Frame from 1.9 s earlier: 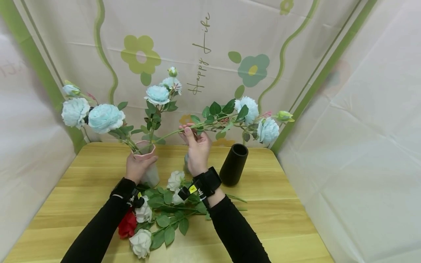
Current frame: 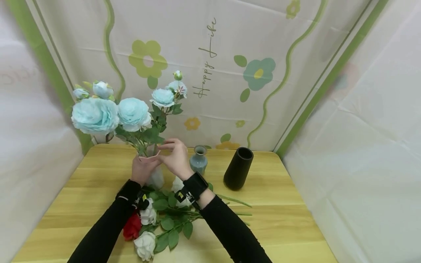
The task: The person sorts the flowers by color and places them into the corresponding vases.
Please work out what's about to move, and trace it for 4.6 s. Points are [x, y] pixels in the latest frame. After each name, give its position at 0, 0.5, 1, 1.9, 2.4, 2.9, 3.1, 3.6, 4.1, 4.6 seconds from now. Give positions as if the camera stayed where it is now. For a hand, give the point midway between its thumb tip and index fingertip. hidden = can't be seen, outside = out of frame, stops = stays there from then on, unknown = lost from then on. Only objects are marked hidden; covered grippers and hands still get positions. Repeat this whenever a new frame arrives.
white rose: [178, 185] [178, 185] [178, 185] [178, 185] [178, 185] [178, 185] [178, 185] [178, 185] [178, 185] [224, 180]
left hand: [157, 158] [159, 158] [159, 158] [154, 173] [189, 168] [195, 154] [197, 152] [199, 155] [202, 159] [201, 161]
right hand: [157, 153] [188, 160] [211, 173] [224, 196] [221, 202] [224, 199] [223, 199] [220, 196] [220, 196] [225, 200]

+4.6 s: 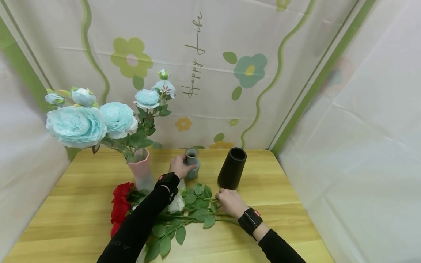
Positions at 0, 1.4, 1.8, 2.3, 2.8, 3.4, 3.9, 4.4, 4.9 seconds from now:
white rose: [191, 192] [200, 191] [217, 169] [254, 149] [274, 143] [280, 148] [271, 145] [257, 137] [246, 133]
right hand: [219, 203] [235, 193] [234, 185] [238, 184] [239, 173] [240, 157] [231, 147] [220, 145] [215, 147]

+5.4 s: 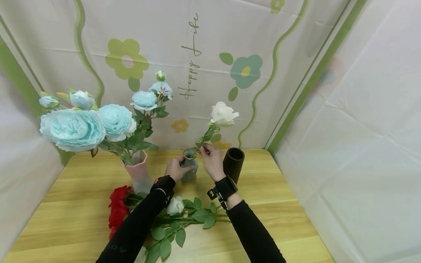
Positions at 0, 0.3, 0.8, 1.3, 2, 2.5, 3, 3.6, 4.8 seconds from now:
white rose: [215, 127] [201, 123] [181, 136] [177, 135] stops
white rose: [185, 207] [185, 207] [185, 207] [185, 207] [185, 207] [185, 207] [185, 207] [189, 206] [200, 209]
right hand: [198, 147] [193, 149] [186, 153] [196, 163] [203, 187] [212, 206] [219, 216] [221, 214] [233, 212]

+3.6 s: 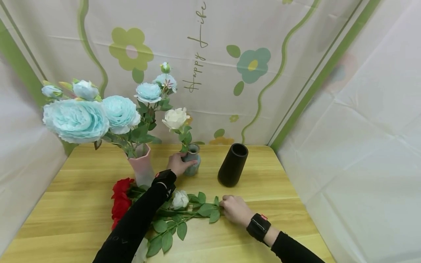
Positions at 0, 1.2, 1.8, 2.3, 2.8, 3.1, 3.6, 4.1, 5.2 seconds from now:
white rose: [191, 201] [202, 205] [205, 190] [221, 168] [241, 154] [241, 151] [250, 143] [251, 125] [209, 114]
right hand: [222, 210] [235, 208] [234, 197] [233, 191] [231, 187] [229, 184] [226, 175] [221, 155] [199, 138]

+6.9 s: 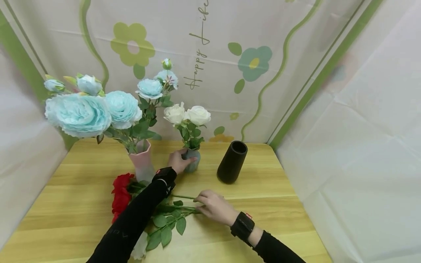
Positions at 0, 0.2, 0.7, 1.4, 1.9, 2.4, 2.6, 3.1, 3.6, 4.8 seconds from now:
large white rose: hidden hidden [159, 212] [172, 208] [180, 217] [184, 211] [188, 207] [210, 185] [253, 150] [296, 142]
right hand: [194, 207] [189, 209] [194, 211] [206, 208] [219, 206] [221, 198] [220, 194] [225, 183] [230, 167] [246, 144]

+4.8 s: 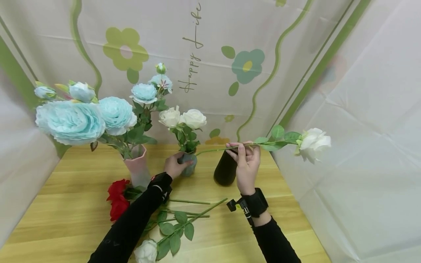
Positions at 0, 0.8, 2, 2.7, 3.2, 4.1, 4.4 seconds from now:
large white rose: [291, 142] [271, 136] [196, 141] [180, 133] stops
right hand: [242, 146] [227, 140] [192, 149] [187, 151] [196, 167] [198, 216] [200, 217]

